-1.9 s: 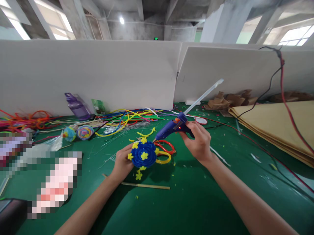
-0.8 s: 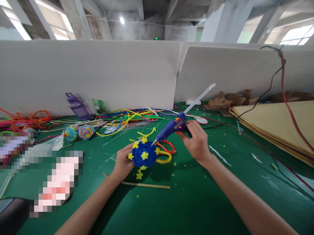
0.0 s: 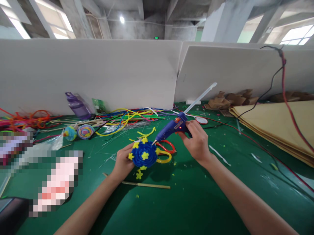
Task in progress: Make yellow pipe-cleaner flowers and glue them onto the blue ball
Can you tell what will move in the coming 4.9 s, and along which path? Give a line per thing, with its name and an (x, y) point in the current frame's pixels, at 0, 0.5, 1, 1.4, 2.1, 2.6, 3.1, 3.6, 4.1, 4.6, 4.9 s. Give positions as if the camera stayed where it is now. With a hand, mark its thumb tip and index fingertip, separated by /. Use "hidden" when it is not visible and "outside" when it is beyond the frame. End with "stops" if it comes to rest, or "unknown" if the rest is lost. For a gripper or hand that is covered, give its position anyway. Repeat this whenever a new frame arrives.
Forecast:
blue pipe-cleaner ball with yellow flowers: (144, 155) (144, 154) (144, 154) (143, 154) (143, 153) (142, 152) (141, 152) (141, 152) (141, 152) (142, 151) (142, 147)
blue hot glue gun: (174, 126) (180, 121) (174, 128) (176, 126) (176, 126) (175, 126) (175, 126) (175, 126) (174, 128) (175, 127) (175, 124)
right hand: (179, 131)/(180, 126) (176, 128)/(185, 122) (175, 133)/(177, 126) (177, 132)/(179, 124) (173, 133)/(179, 123) (178, 133)/(179, 127) (178, 132)/(179, 127) (178, 132)/(178, 125) (175, 134)/(177, 126) (176, 133)/(179, 124) (179, 131)/(181, 128)

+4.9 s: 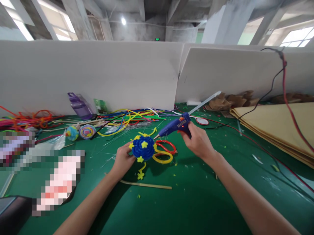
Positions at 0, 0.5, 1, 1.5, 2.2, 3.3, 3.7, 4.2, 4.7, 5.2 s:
blue pipe-cleaner ball with yellow flowers: (143, 148) (131, 140) hidden hidden hidden hidden hidden hidden hidden hidden
blue hot glue gun: (177, 125) (176, 118) (155, 133) (145, 136) (147, 140) (148, 139) (146, 139) (149, 140) stops
left hand: (139, 151)/(140, 153) (133, 146)/(130, 151) (162, 153)/(160, 141) (155, 152)/(150, 141) (154, 156)/(154, 147) (144, 148)/(160, 150) (146, 149)/(157, 152) (150, 150)/(162, 153) (151, 152)/(162, 157) (152, 152)/(162, 157)
right hand: (181, 131)/(182, 129) (178, 127)/(175, 126) (160, 145)/(157, 137) (184, 131)/(179, 129) (175, 142)/(170, 145) (173, 139)/(169, 142) (173, 142)/(168, 144) (173, 141)/(169, 142) (171, 142)/(166, 147) (169, 143)/(167, 149)

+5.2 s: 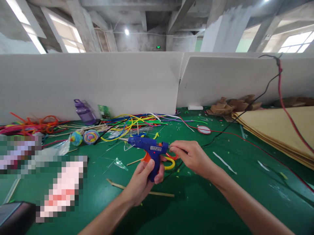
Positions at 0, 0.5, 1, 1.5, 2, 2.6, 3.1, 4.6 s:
blue pipe-cleaner ball with yellow flowers: hidden hidden hidden hidden (142, 137) (146, 150) (146, 157) (145, 155)
blue hot glue gun: (151, 147) (154, 143) (155, 144) (154, 142) (180, 131) (180, 131) (173, 137) (174, 135)
left hand: (154, 157)/(164, 163) (144, 150)/(166, 157) (151, 155)/(163, 157) (148, 152)/(161, 154) (143, 141)/(144, 140) (139, 143)/(139, 144) (142, 145)/(142, 148) (141, 145)/(141, 147)
right hand: (171, 149)/(169, 155) (174, 144)/(170, 147) (174, 145)/(170, 148) (162, 154)/(165, 160) (174, 137)/(179, 146) (177, 138)/(182, 142) (176, 144)/(181, 145) (180, 141)/(180, 139)

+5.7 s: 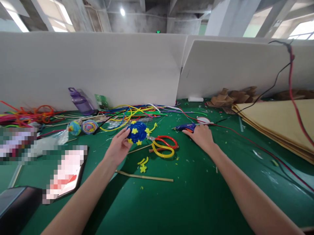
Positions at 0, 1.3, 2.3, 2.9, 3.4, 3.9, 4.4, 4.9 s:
blue pipe-cleaner ball with yellow flowers: (138, 133) (149, 145) (149, 146) (150, 147) stops
small yellow pipe-cleaner flower: (143, 168) (161, 140) (159, 142) (160, 144) stops
left hand: (130, 130)/(129, 128) (148, 140)/(147, 135) (148, 141)/(147, 135) stops
right hand: (185, 129)/(196, 130) (165, 143)/(165, 146) (160, 141)/(163, 144) (162, 142)/(165, 145) (161, 142)/(164, 146) (158, 148)/(161, 146) (159, 148)/(163, 149) (160, 145)/(162, 145)

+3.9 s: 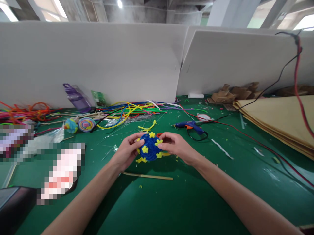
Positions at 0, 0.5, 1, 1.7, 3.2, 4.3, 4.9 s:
small yellow pipe-cleaner flower: (158, 143) (160, 143) (158, 143) (161, 144) (162, 134) (164, 138) (163, 139)
left hand: (146, 141)/(147, 135) (146, 143)/(147, 137) (146, 141)/(146, 135) (149, 143)/(148, 136) (146, 136)/(147, 132) (147, 140)/(143, 144) (146, 140)/(143, 144)
right hand: (157, 146)/(160, 144) (158, 146)/(162, 147) (159, 143)/(161, 143) (162, 139)/(161, 140) (163, 134)/(162, 138) stops

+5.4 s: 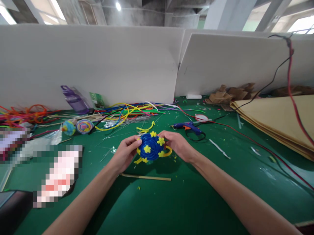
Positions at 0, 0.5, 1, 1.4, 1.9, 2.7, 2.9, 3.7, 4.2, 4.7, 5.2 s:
blue pipe-cleaner ball with yellow flowers: (151, 147) (151, 147) (150, 137) (151, 137) (146, 132) (152, 139) (152, 140) (152, 142) (127, 129) (126, 133) (126, 136)
small yellow pipe-cleaner flower: (161, 141) (160, 142) (162, 133) (163, 135) hidden hidden hidden hidden hidden hidden hidden
left hand: (143, 141)/(140, 145) (143, 142)/(141, 145) (143, 141)/(141, 139) (145, 142)/(141, 143) (143, 141)/(142, 136) (148, 147)/(149, 138) (145, 143)/(149, 138) (142, 141)/(143, 144) (124, 134)/(124, 132) (127, 136)/(129, 130) (139, 145)/(140, 147)
right hand: (163, 135)/(160, 143) (160, 140)/(162, 146) (163, 134)/(161, 135) (163, 135)/(162, 138) (156, 141)/(156, 141) (160, 141)/(164, 144) (160, 141)/(165, 145) (160, 141)/(166, 145) (159, 145)/(158, 147) (148, 127)/(147, 129) (153, 130)/(152, 132)

